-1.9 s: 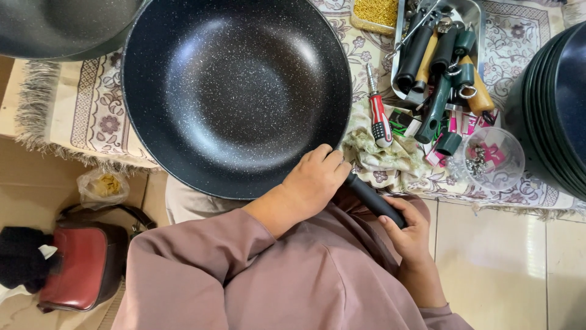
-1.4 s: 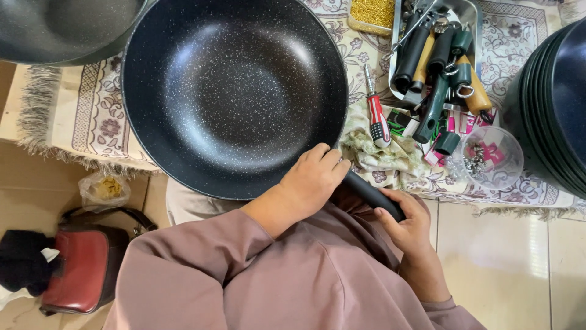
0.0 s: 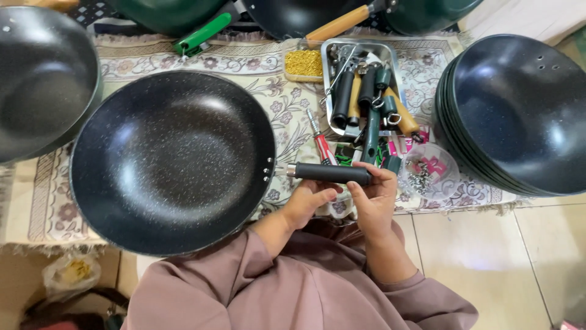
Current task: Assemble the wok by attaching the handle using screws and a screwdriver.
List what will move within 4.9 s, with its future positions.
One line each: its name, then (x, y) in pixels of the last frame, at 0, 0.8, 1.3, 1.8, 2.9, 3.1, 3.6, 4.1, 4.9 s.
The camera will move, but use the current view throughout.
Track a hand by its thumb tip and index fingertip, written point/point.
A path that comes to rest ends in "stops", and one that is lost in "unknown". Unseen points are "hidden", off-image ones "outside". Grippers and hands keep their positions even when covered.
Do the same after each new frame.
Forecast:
black speckled wok: (173, 162) (171, 162) (176, 163) (178, 166) (190, 154) (189, 154) (189, 156) (188, 156) (187, 151)
black handle grip with silver collar: (331, 173) (335, 172) (340, 172) (341, 176) (343, 176) (343, 177) (340, 179) (338, 183) (336, 182)
dark green handle end cap: (383, 78) (383, 78) (389, 71) (421, 51) (417, 207) (415, 204) (391, 192) (388, 193) (385, 194)
long metal eye bolt: (378, 99) (378, 99) (398, 76) (422, 47) (398, 194) (396, 193) hidden hidden hidden
left hand: (337, 193)/(337, 181) (346, 180)/(347, 159) (349, 181)/(352, 162) (352, 185)/(355, 165) (351, 187)/(357, 167) (351, 189)/(358, 169) (351, 192)/(358, 169) (351, 196)/(360, 174) (358, 201)/(365, 177)
right hand: (351, 183)/(374, 171) (391, 86)/(399, 76) (388, 84)/(389, 67) (419, 69)/(440, 42) (412, 223)/(421, 198) (410, 216)/(416, 192) (388, 204)/(387, 178) (386, 203)/(382, 185) (383, 203)/(379, 181)

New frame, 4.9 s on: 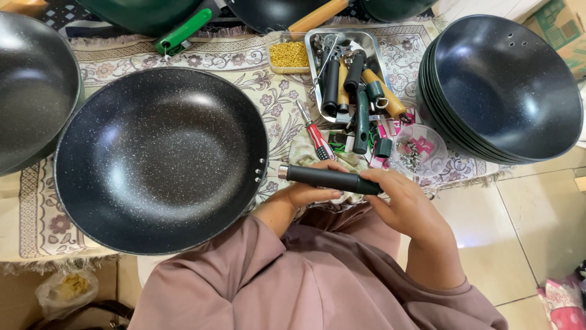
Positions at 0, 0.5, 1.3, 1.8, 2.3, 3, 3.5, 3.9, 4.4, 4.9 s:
black speckled wok: (161, 160) (149, 155) (148, 146) (151, 143) (152, 141) (153, 139) stops
black handle grip with silver collar: (320, 178) (310, 176) (304, 171) (304, 172) (304, 174) (304, 174) (306, 175) stops
dark green handle end cap: (369, 186) (357, 186) (352, 181) (353, 183) (352, 186) (352, 188) (354, 189) (356, 191) stops
long metal eye bolt: hidden hidden (386, 191) (386, 194) (389, 198) (387, 199) (383, 196) (377, 200) stops
right hand: (368, 195)/(362, 174) (360, 200)/(363, 157) (400, 203)/(406, 190) (409, 193)/(399, 188) (408, 208)/(412, 202) (409, 202)/(404, 201) (380, 209)/(396, 186) (379, 204)/(380, 196) (373, 208)/(382, 191) (378, 191)/(375, 186)

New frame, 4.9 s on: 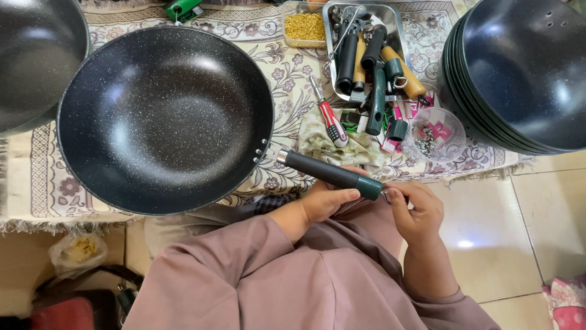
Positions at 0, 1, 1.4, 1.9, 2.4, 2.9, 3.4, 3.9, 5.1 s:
right hand: (391, 188)/(387, 183) (390, 194)/(387, 194) (382, 210)/(393, 192) (388, 192)/(383, 190) (381, 200)/(383, 192) (380, 203)/(388, 192) (384, 191)/(385, 178) (385, 193)/(383, 189) (382, 195)/(383, 189)

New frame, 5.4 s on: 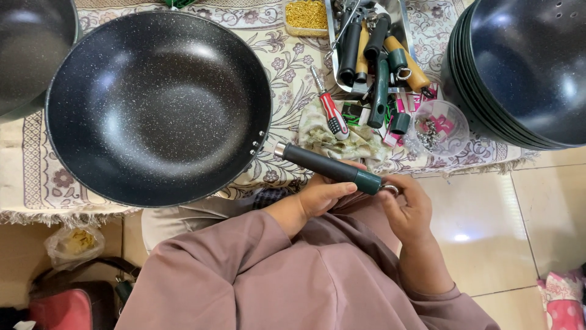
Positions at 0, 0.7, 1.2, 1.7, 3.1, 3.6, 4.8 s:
right hand: (383, 190)/(385, 178) (387, 190)/(383, 185) (392, 183)/(377, 197) (383, 194)/(384, 186) (381, 192)/(382, 186) (373, 199)/(381, 190) (380, 194)/(382, 186)

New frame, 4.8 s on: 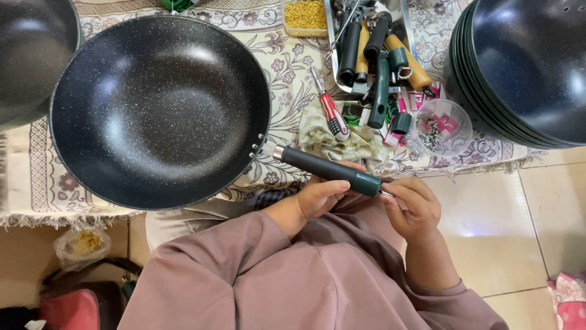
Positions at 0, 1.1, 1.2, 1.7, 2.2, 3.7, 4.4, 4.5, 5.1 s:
right hand: (382, 194)/(384, 186) (387, 186)/(381, 194) (392, 182)/(384, 202) (376, 199)/(384, 186) (393, 184)/(381, 202) (377, 200)/(383, 184) (381, 196)/(381, 184) (368, 209)/(384, 188) (374, 198)/(380, 184)

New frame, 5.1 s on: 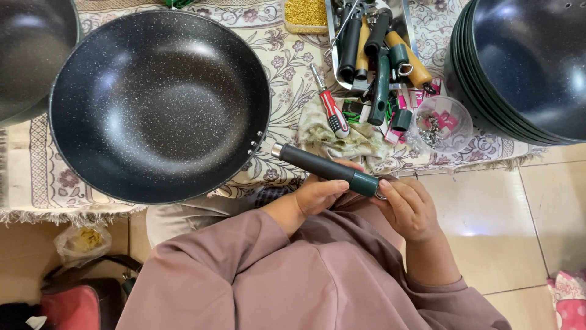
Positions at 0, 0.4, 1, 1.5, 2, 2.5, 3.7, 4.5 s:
black speckled wok: (160, 106) (160, 109) (158, 108) (157, 110) (156, 115) (154, 126) (128, 180) (136, 177)
black handle grip with silver collar: (314, 164) (313, 164) (312, 165) (314, 167) (311, 167) (317, 159) (309, 153) (321, 159)
dark green handle end cap: (364, 184) (363, 185) (367, 188) (365, 187) (365, 185) (368, 171) (361, 148) (368, 154)
long metal eye bolt: (381, 192) (380, 194) (380, 193) (379, 194) (380, 193) (385, 176) (379, 144) hidden
left hand: (354, 185)/(367, 160) (342, 196)/(341, 194) (367, 182)/(369, 170) (360, 197)/(360, 172) (362, 196)/(369, 168) (317, 202)/(321, 182) (317, 164)/(312, 145) (315, 153)/(316, 137)
right hand: (374, 195)/(379, 181) (371, 200)/(378, 183) (369, 198)/(376, 181) (368, 199)/(376, 181) (370, 197)/(379, 180) (378, 180)/(384, 165) (317, 57)/(310, 50) (298, 42)/(303, 49)

